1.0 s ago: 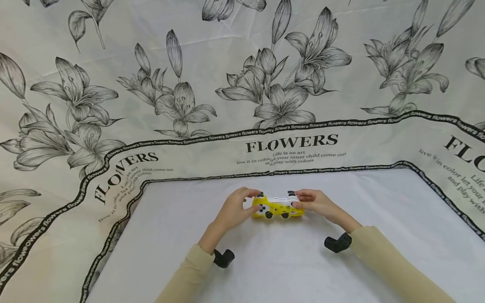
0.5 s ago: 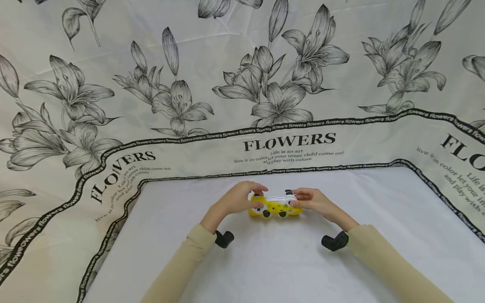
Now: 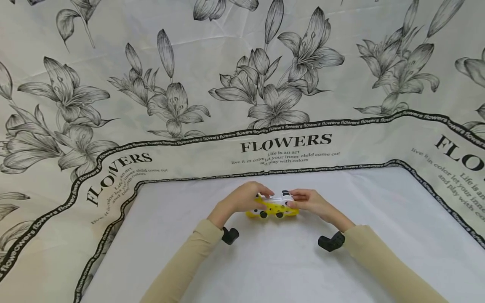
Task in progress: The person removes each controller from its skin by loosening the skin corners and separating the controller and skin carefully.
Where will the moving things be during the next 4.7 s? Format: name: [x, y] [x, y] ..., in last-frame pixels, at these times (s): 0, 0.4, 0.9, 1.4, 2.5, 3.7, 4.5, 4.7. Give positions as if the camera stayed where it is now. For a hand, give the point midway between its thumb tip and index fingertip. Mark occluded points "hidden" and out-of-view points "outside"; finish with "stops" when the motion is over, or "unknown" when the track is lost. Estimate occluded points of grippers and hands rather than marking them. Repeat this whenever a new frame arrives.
left hand: [278, 201] [278, 204] [275, 202] [272, 204] [273, 205] [275, 206] [275, 211] [275, 213]

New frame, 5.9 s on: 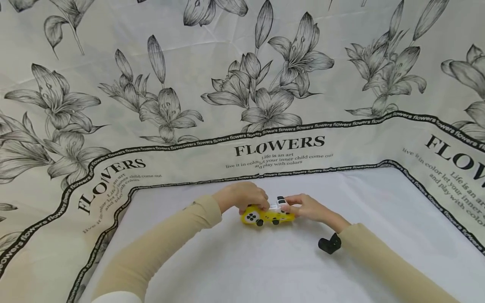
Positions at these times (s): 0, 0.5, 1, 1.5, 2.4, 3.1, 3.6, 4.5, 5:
left hand: [258, 212] [257, 210] [255, 208] [254, 209] [254, 207] [252, 209] [250, 216] [248, 215] [246, 217]

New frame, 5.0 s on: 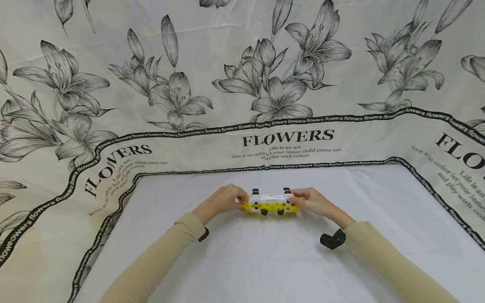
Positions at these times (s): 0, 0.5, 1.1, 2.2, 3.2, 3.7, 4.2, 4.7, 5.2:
left hand: [252, 208] [252, 211] [253, 212] [255, 211] [254, 207] [261, 198] [265, 191] stops

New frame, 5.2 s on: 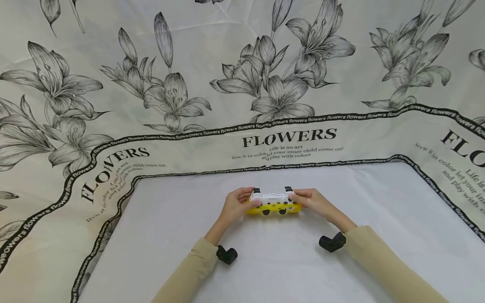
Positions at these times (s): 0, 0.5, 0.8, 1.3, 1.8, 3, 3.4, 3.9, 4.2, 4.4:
right hand: [297, 193] [298, 194] [299, 193] [303, 195] [294, 202] [292, 202] [291, 208] [288, 207] [290, 210] [290, 211]

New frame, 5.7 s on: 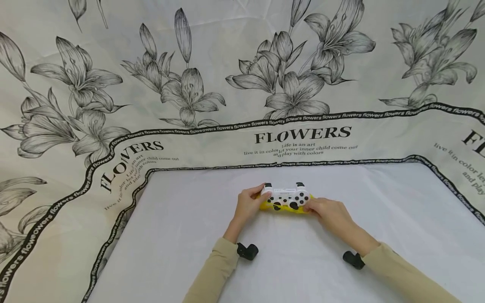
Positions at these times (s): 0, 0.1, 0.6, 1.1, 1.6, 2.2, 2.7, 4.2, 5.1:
right hand: [314, 211] [314, 213] [312, 216] [311, 214] [305, 211] [288, 205] [288, 204] [285, 211] [288, 207]

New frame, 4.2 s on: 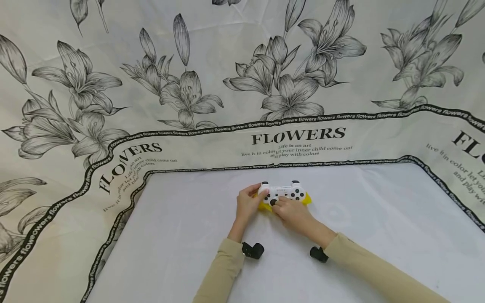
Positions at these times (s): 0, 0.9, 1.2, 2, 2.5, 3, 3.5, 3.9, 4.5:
left hand: [272, 187] [272, 187] [272, 188] [272, 190] [272, 190] [269, 195] [266, 197] stops
right hand: [282, 211] [284, 207] [295, 195] [312, 193] [310, 196] [313, 196] stops

